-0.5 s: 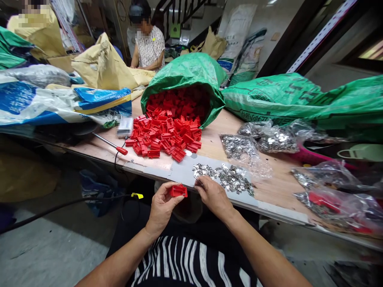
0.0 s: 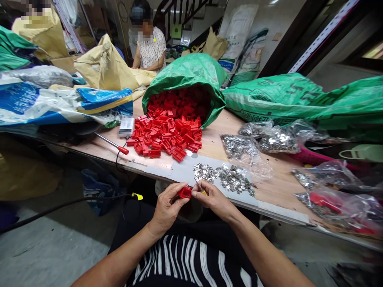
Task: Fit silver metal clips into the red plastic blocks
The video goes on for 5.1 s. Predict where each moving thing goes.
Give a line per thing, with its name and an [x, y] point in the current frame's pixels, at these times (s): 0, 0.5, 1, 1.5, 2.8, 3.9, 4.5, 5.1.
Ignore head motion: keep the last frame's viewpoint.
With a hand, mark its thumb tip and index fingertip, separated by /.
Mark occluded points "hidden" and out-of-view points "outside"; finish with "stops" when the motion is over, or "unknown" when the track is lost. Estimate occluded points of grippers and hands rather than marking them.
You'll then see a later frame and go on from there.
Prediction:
red plastic block: [185, 193] [188, 192] [185, 188] [186, 186] [188, 181] [189, 185] [186, 185] [182, 179]
small yellow-handled screwdriver: [202, 190] [203, 192] [204, 191] [207, 190] hidden hidden [201, 186] [194, 186]
silver metal clip: [192, 190] [194, 189] [194, 188] [195, 186] [195, 184] [195, 186] [192, 182] [187, 183]
left hand: [187, 199]/[188, 184] [189, 200]/[190, 186] [187, 191]/[184, 178] [187, 190]/[184, 176] [188, 180]/[185, 169] [190, 186]/[189, 175] [190, 194]/[190, 180] [184, 185]/[188, 174]
right hand: [191, 191]/[196, 194] [191, 195]/[197, 193] [195, 189]/[197, 188] [196, 187]/[198, 188] [194, 188]/[194, 189] [193, 193]/[194, 190] [194, 188]/[194, 186] [194, 186]/[189, 185]

